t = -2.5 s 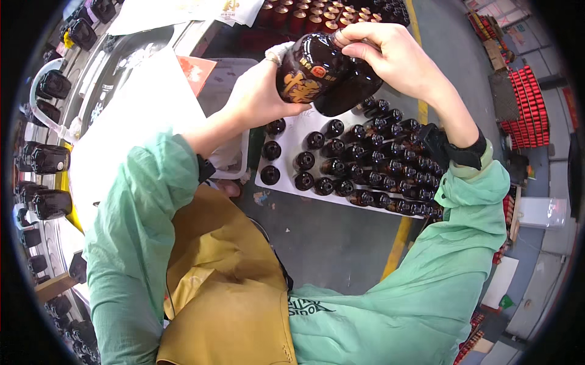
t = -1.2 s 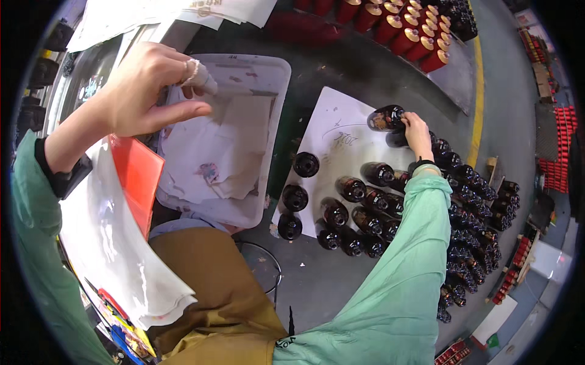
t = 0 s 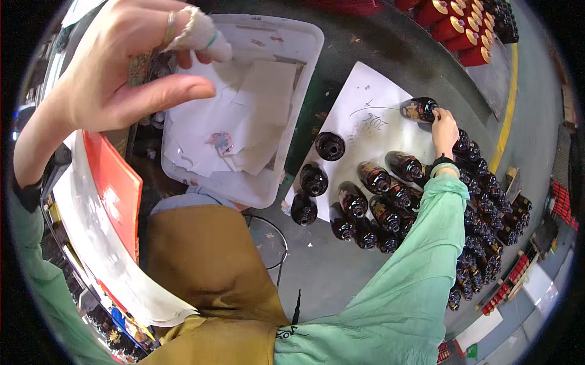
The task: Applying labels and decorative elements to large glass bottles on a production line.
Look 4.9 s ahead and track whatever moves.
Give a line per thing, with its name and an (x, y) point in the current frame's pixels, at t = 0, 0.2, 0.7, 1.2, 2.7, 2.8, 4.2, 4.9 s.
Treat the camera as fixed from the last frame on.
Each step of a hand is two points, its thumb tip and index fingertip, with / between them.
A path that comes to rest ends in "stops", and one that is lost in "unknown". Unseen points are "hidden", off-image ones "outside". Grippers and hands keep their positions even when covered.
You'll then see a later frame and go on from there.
pair of dark glass bottles: (420, 112) (421, 112) (435, 193) hidden hidden hidden hidden hidden
dark glass bottle with gold character: hidden hidden (119, 337) (119, 337) (123, 318) (123, 316) (117, 317) (106, 335)
scissors with red and yellow handles: (123, 319) (123, 319) (123, 319) (123, 319) (123, 319) (123, 319) (116, 267) (73, 284)
left hand: (190, 107)/(198, 50) (203, 100)/(211, 49) (302, 117)/(262, 68) outside (109, 325)/(118, 305) (109, 324)/(117, 305) (96, 322)/(86, 315) (94, 317)/(78, 289)
right hand: (434, 113)/(435, 110) (436, 109)/(438, 109) (377, 200)/(374, 173) unknown

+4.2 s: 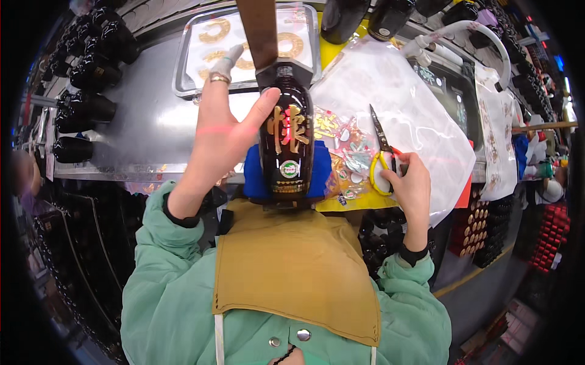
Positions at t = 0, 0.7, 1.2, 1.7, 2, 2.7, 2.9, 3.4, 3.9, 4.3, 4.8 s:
dark glass bottle with gold character: (287, 139) (325, 179) stops
scissors with red and yellow handles: (385, 153) (441, 158) (430, 218) (434, 176) (422, 152) (435, 140) (440, 171) (379, 195) (359, 205) (359, 194) (360, 191)
clear decal film with gold character: hidden hidden hidden (443, 94) (407, 100) (367, 117) (378, 108) (365, 95) (370, 91) (377, 94) (377, 106)
small red and gold decal: hidden hidden hidden hidden hidden hidden hidden hidden (352, 86) (358, 92) (359, 102)
left hand: (272, 94)/(239, 54) (401, 158)/(399, 122) (424, 79)/(425, 77) (447, 89)/(447, 82) (411, 99)/(411, 79) (367, 109)/(362, 82) (366, 90)/(358, 73) (354, 85)/(347, 64) (351, 80)/(345, 55) (360, 89)/(350, 65) (351, 97)/(348, 89)
right hand: (385, 174)/(401, 166) (418, 158)/(424, 155) (420, 214)/(420, 207) (428, 170)/(420, 170) (412, 147)/(408, 152) (414, 134)/(423, 131) (438, 190)/(413, 153) (366, 218)/(355, 193) (357, 227)/(338, 208) (360, 219)/(334, 205) (360, 215)/(335, 202)

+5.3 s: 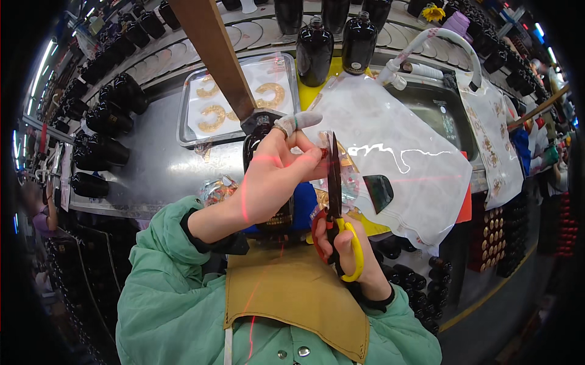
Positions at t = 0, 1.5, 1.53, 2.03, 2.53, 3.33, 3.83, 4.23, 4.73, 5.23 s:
dark glass bottle with gold character: (277, 214) (277, 214) (277, 214) (270, 176) stops
scissors with red and yellow handles: (335, 217) (399, 150) stops
small red and gold decal: (324, 152) (263, 149) (264, 149) (271, 147) stops
dark green scraper: (378, 193) (395, 165) (392, 161) (306, 138) (305, 139) (308, 142) (307, 143) (307, 143) (307, 142) (302, 155)
left hand: (313, 150)/(312, 137) (247, 151)/(246, 119) (249, 150)/(248, 118) (253, 137)/(251, 118) (259, 143)/(268, 133) stops
right hand: (344, 237)/(318, 233) (400, 165)/(402, 157) (402, 158)/(402, 150) (283, 136)/(287, 130) (277, 144)/(283, 134) (279, 145)/(287, 138) stops

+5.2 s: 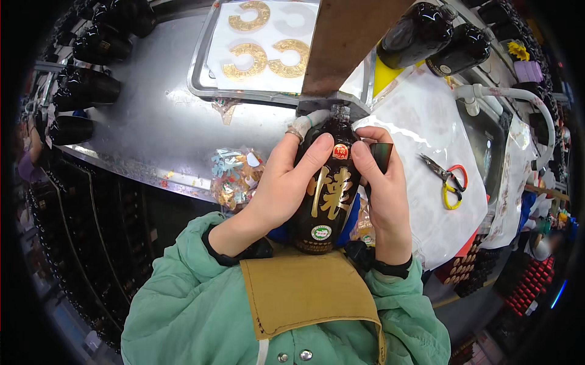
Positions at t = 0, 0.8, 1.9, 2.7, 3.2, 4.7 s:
dark green scraper: (373, 172) (356, 199) (382, 160) (382, 157) (356, 156) (379, 163)
left hand: (325, 136)/(332, 120) (325, 140)/(326, 118) (324, 138)/(329, 121) (322, 136)/(330, 124) (321, 135)/(327, 116) (332, 187)/(310, 152)

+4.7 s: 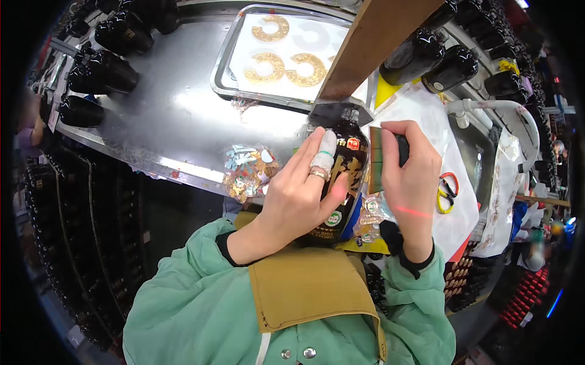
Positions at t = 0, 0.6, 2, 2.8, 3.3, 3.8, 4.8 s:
dark glass bottle with gold character: (339, 181) (334, 177) (337, 167) (318, 197) (318, 197) (318, 197) (343, 177)
dark green scraper: (384, 157) (357, 140) (396, 149) (409, 169) (416, 172) (416, 171) (395, 153)
left hand: (342, 178)/(325, 145) (346, 198)/(325, 145) (347, 185)/(347, 166) (473, 343)/(532, 263) unknown
right hand: (387, 135)/(389, 132) (356, 126)/(359, 126) (404, 136)/(406, 127) (413, 164)/(418, 155) (434, 169)/(436, 153) (432, 184)/(442, 169) (405, 137)/(402, 128)

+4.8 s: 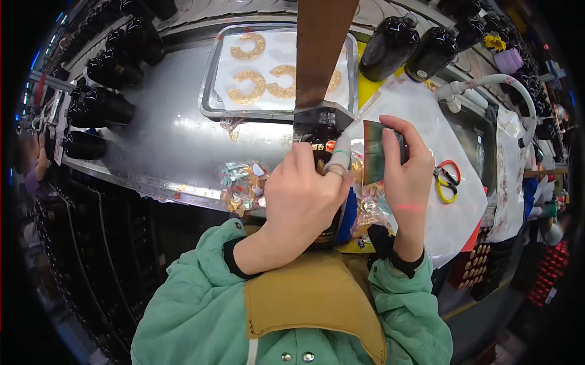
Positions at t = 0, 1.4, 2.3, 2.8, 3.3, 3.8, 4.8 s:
dark glass bottle with gold character: (324, 182) (328, 181) (319, 187) (326, 182) (331, 185) (324, 190) (325, 199)
dark green scraper: (380, 151) (388, 147) (351, 116) (379, 157) (359, 158) (337, 135) (346, 155)
left hand: (343, 178)/(334, 153) (353, 194)/(345, 157) (335, 198)/(302, 153) (352, 214)/(328, 161) (349, 205)/(314, 148) (339, 207)/(303, 148) (336, 204)/(314, 145)
right hand: (387, 133)/(384, 124) (393, 130)/(394, 123) (355, 112)/(347, 100) (382, 145)/(383, 135) (362, 143)/(361, 133) (345, 123)/(334, 113) (362, 139)/(364, 127)

